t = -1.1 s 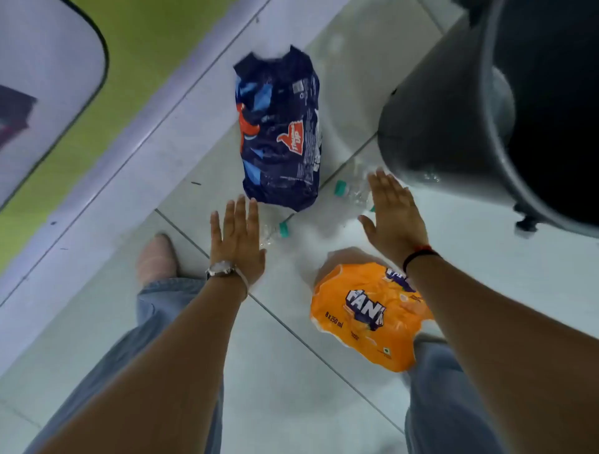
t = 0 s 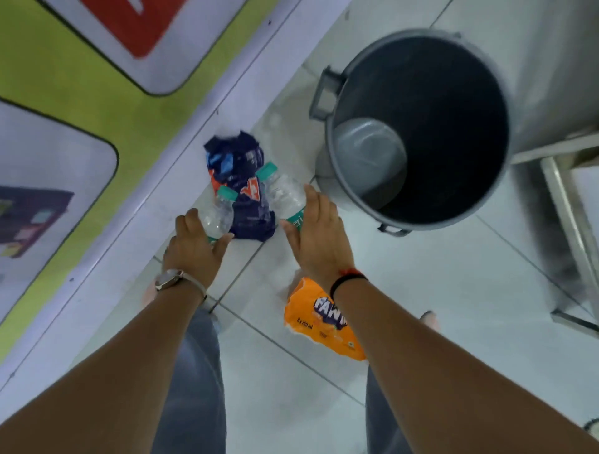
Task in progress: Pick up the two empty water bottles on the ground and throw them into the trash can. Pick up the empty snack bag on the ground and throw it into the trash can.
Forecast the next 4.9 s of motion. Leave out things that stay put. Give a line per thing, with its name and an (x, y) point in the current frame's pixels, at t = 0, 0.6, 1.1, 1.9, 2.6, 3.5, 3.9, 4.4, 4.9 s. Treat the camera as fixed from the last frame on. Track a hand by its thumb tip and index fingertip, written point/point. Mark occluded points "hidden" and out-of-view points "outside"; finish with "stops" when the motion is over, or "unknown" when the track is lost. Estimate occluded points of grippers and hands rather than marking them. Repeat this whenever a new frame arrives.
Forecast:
clear water bottle with teal cap: (215, 220) (369, 90) (356, 154) (356, 154) (356, 154) (356, 154) (356, 154) (356, 154) hidden
clear water bottle with teal cap: (287, 199) (423, 157) (378, 175) (378, 175) (378, 175) (378, 175) (378, 175) (378, 175) hidden
orange Fanta wrapper: (325, 316) (325, 316) (325, 316) (325, 316) (317, 291) (260, 181) (260, 182) (247, 189) outside
dark blue Thums Up wrapper: (241, 185) (241, 185) (241, 185) (241, 185) (241, 185) (241, 185) (263, 146) (224, 228) (325, 101)
left hand: (229, 228)/(195, 205) (411, 98)/(372, 48) (386, 137)/(372, 89) (314, 341)/(324, 294) (285, 291)/(303, 275) (216, 187)/(250, 163) (230, 183)/(244, 166) (199, 205)/(221, 183) (242, 27)/outside
right hand: (283, 211)/(308, 176) (422, 160)/(445, 156) (428, 167)/(447, 147) (328, 357)/(341, 315) (322, 349)/(318, 315) (225, 218)/(257, 195) (255, 213)/(261, 192) (252, 229)/(249, 205) (377, 84)/outside

